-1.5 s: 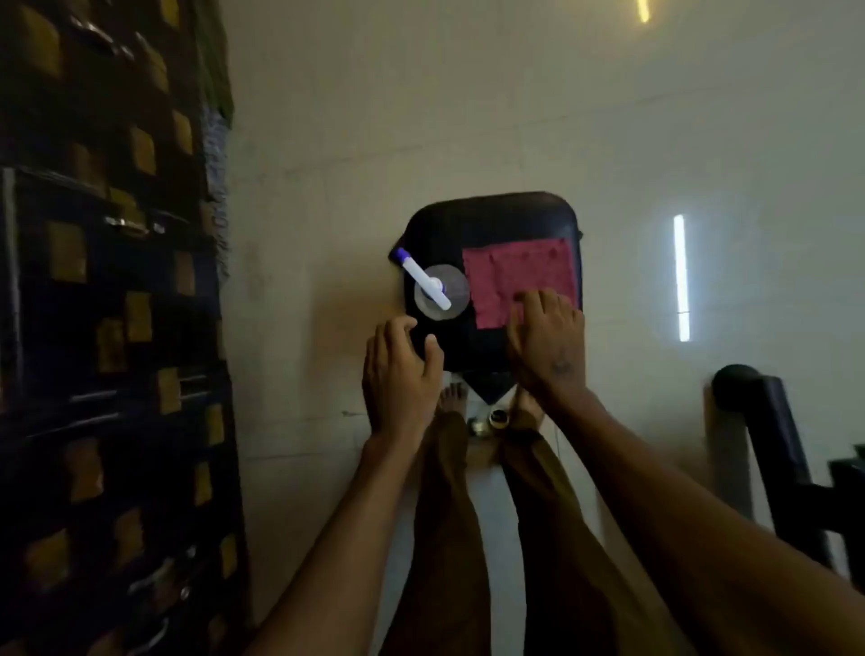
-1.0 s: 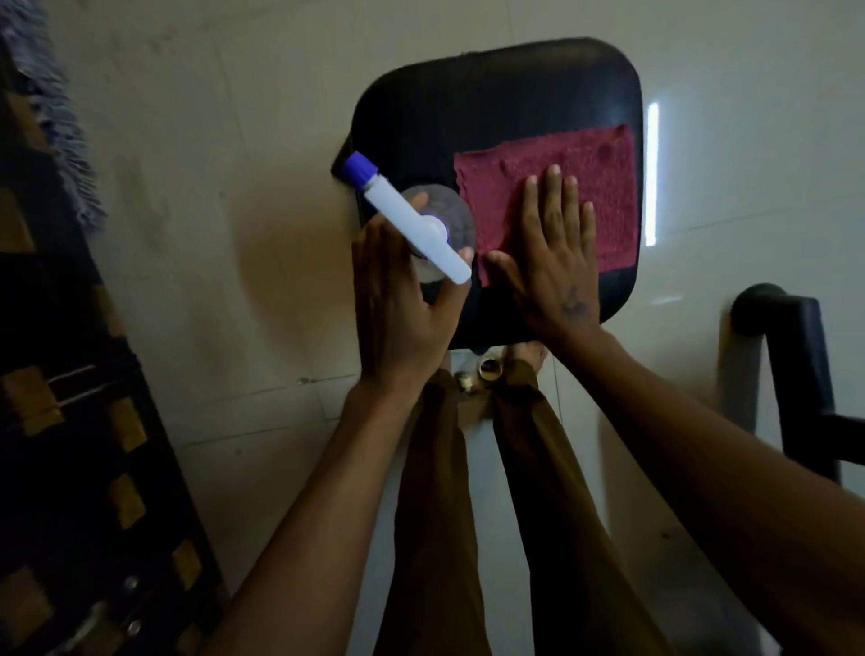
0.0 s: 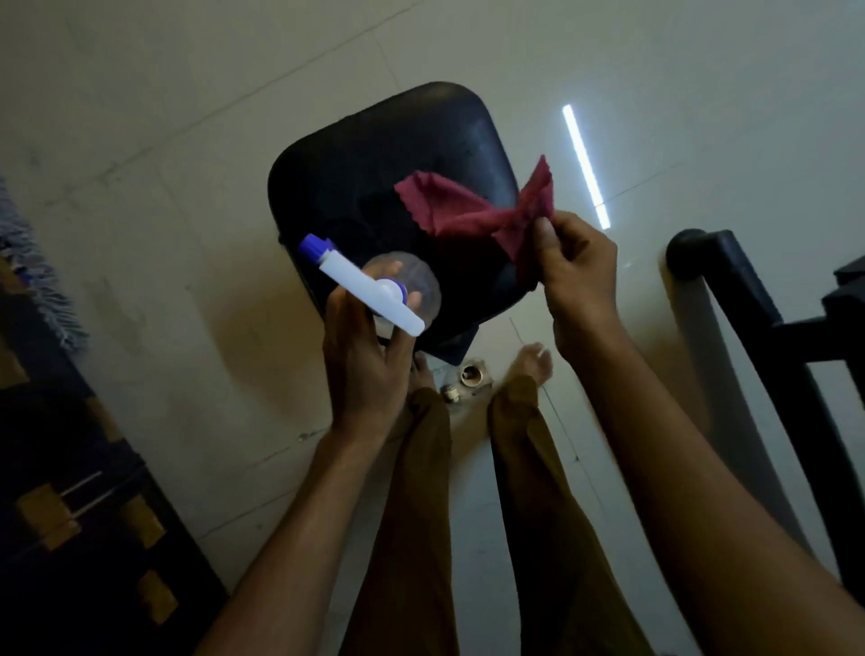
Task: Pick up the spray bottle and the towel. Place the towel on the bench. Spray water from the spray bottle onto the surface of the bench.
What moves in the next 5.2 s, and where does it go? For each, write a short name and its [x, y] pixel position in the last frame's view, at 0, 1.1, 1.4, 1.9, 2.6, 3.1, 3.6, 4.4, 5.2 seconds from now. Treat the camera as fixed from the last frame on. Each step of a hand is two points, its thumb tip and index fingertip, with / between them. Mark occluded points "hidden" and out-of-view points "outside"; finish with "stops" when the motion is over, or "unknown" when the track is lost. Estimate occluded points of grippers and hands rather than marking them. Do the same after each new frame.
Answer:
clear spray bottle with white and blue trigger: [392, 291] outside outside outside outside outside outside outside outside
pink towel: [487, 216] outside outside outside outside outside stops
left hand: [416, 296]/[386, 280] outside outside outside outside outside outside outside outside
right hand: [542, 222]/[521, 222] outside outside outside outside outside outside outside outside

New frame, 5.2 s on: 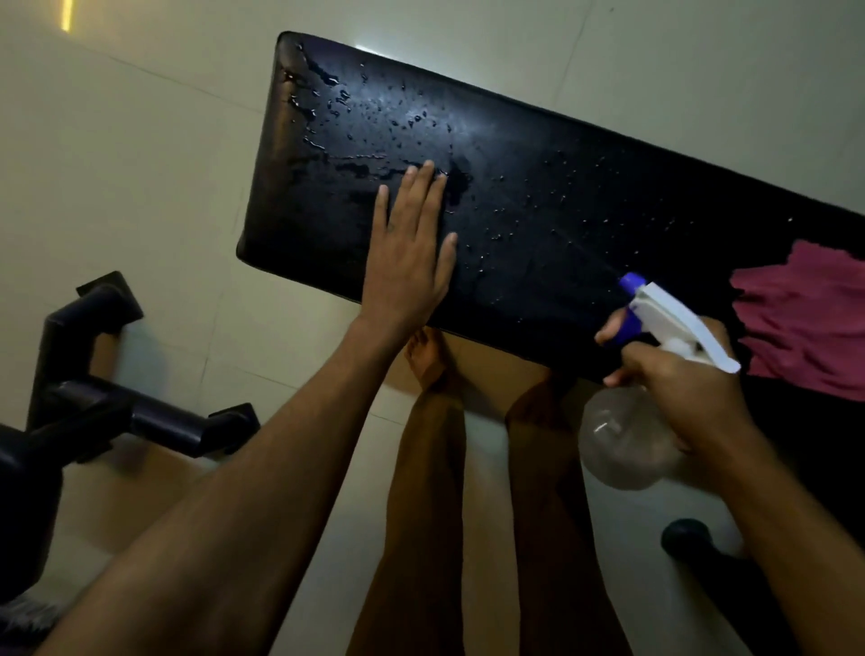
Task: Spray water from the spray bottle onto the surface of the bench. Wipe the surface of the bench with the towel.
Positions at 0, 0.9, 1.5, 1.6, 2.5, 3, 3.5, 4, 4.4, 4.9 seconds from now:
clear spray bottle with white and blue trigger: [643, 392] [730, 448] [788, 487] [827, 481] outside outside stops
pink towel: [808, 322] [808, 322] [808, 322] [808, 322] [808, 322] [808, 322] [793, 307] [783, 314] [795, 316] [826, 315]
left hand: [450, 229]/[431, 174] [581, 273]/[572, 213] [658, 300]/[666, 238] [662, 301]/[669, 237] [665, 298]/[672, 234] [672, 297]/[675, 234] stops
right hand: [621, 353]/[603, 332] [764, 425]/[759, 404] [842, 467]/[856, 443] outside outside outside [849, 307]/outside [858, 304]/outside outside [809, 309]/outside

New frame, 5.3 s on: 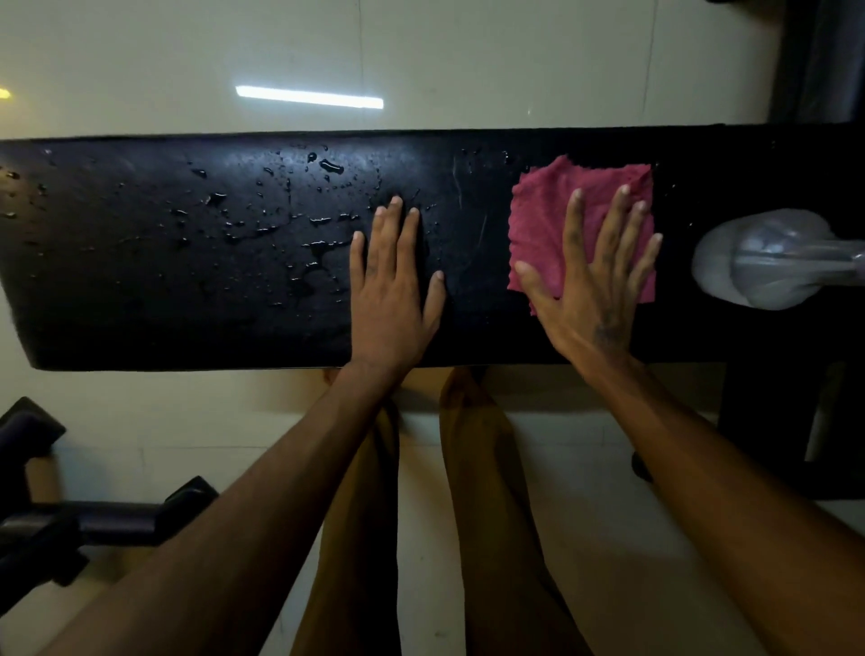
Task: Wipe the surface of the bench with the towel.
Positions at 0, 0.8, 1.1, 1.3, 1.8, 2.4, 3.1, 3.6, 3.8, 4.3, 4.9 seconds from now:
pink towel: [578, 233] [417, 264] [478, 181] [334, 198] [493, 203] [562, 174] [348, 169] [147, 167] [92, 166] [52, 237] [49, 260]
left hand: [434, 269]/[404, 210] [309, 266]/[265, 209] [310, 267]/[267, 208] [305, 272]/[269, 211] [292, 275]/[267, 213] [290, 271]/[266, 211] [202, 279]/[168, 221] [111, 318]/[71, 263] [100, 329]/[57, 277] [47, 359]/[16, 311] [52, 260]/[38, 209]
right hand: [520, 261]/[582, 198] [390, 302]/[400, 244] [423, 185]/[476, 138] [299, 236]/[313, 176] [442, 204]/[488, 163] [525, 162]/[564, 127] [300, 172]/[327, 121] [95, 179]/[108, 122] [41, 184]/[49, 125] [10, 293]/outside [196, 226]/[180, 165]

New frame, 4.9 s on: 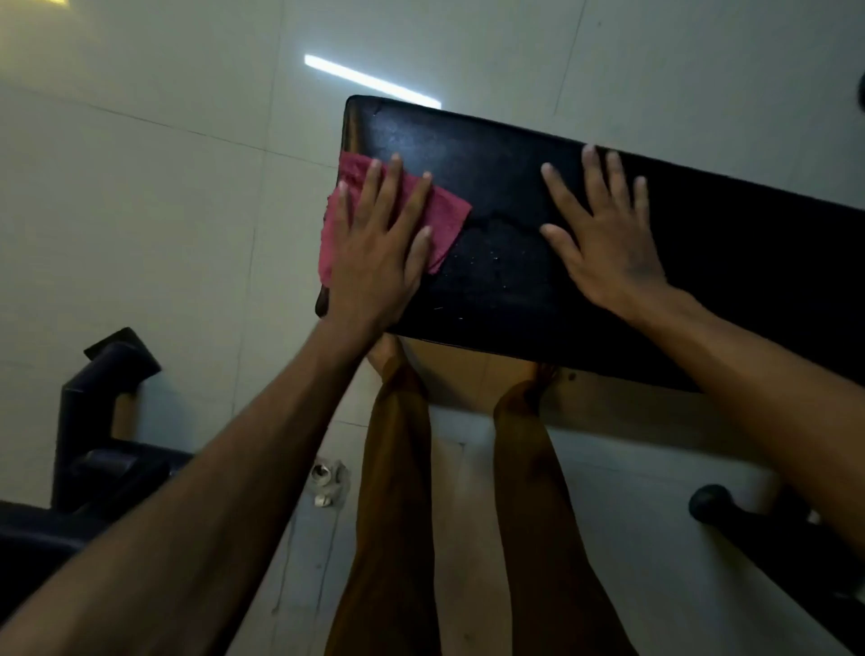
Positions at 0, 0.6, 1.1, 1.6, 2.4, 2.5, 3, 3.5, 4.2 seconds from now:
pink towel: [389, 220] [411, 282] [577, 304] [517, 266] [628, 263] [678, 266] [697, 262] [741, 305] [725, 305]
left hand: [424, 225]/[417, 173] [435, 271]/[385, 252] [620, 295]/[585, 250] [544, 273]/[540, 222] [689, 284]/[698, 232] [728, 290]/[745, 242] [568, 244]/[564, 191] [567, 246]/[567, 190] [570, 250]/[572, 189]
right hand: [548, 222]/[554, 165] [551, 235]/[562, 174] [649, 250]/[644, 203] [653, 259]/[680, 206] [720, 262]/[729, 230] [786, 277]/[794, 252] [659, 249]/[716, 209] [720, 284]/[761, 255] [703, 288]/[734, 256]

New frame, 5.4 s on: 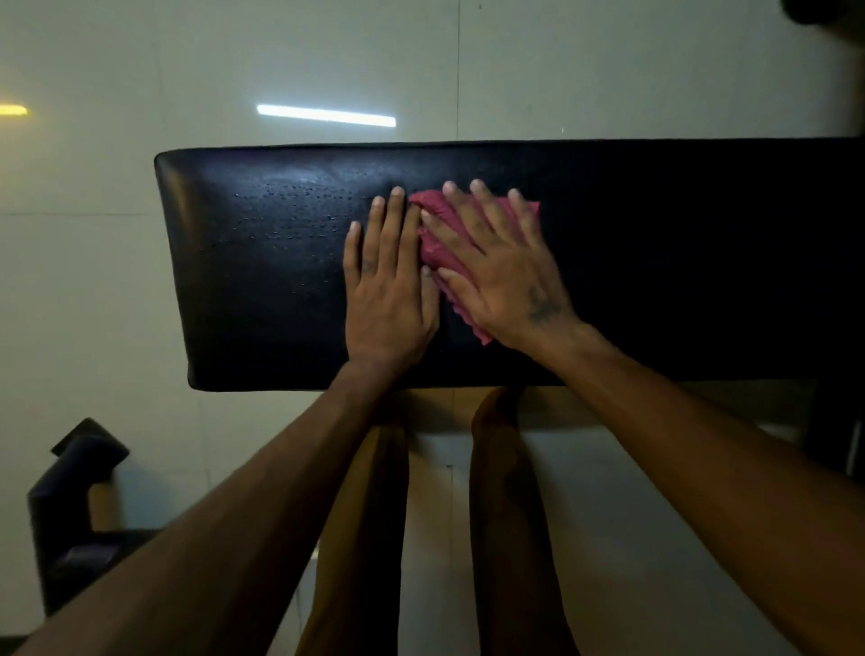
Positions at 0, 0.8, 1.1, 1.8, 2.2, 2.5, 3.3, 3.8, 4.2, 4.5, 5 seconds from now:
pink towel: [473, 254] [677, 341] [708, 330] [738, 167] [771, 225] [779, 332] [735, 327] [761, 273] [661, 195] [588, 205] [622, 241]
left hand: [421, 264]/[402, 202] [480, 267]/[464, 203] [573, 258]/[563, 194] [571, 258]/[556, 196] [574, 258]/[558, 196] [573, 258]/[562, 194] [576, 256]/[567, 192] [546, 262]/[540, 197] [489, 281]/[478, 216] [476, 278]/[460, 212] [403, 293]/[381, 228]
right hand: [440, 268]/[429, 210] [661, 339]/[691, 291] [690, 325]/[710, 277] [756, 124]/[737, 146] [756, 209]/[776, 163] [772, 326]/[808, 286] [745, 317]/[788, 302] [764, 256]/[814, 231] [648, 185]/[669, 125] [559, 192]/[599, 144] [593, 226]/[629, 179]

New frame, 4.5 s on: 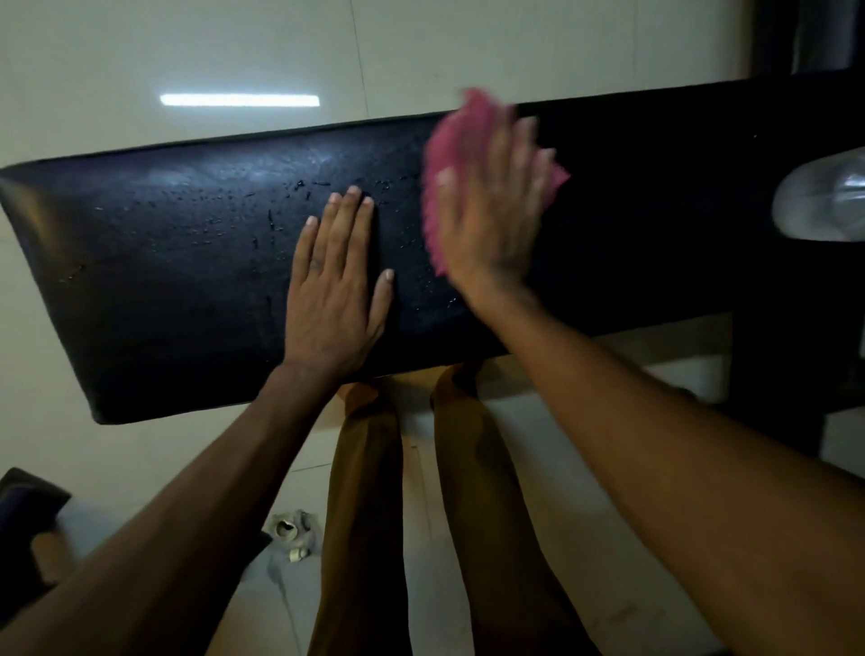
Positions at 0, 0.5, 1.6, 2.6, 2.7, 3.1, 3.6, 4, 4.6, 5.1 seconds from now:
pink towel: [484, 176] [523, 208] [687, 207] [627, 250] [627, 251] [634, 257] [726, 324] [658, 233] [612, 188] [635, 182]
left hand: [383, 264]/[354, 199] [309, 291]/[272, 226] [526, 272]/[508, 204] [543, 260]/[522, 199] [552, 244]/[526, 194] [638, 211]/[611, 173] [716, 308]/[680, 296] [636, 152]/[625, 122] [452, 268]/[425, 208] [456, 266]/[426, 205]
right hand: [451, 165]/[484, 112] [491, 196]/[520, 145] [683, 185]/[718, 143] [632, 244]/[634, 192] [667, 227]/[679, 179] [662, 232]/[687, 223] [745, 332]/[766, 312] [701, 193]/[715, 140] [546, 213]/[575, 158] [565, 213]/[599, 146]

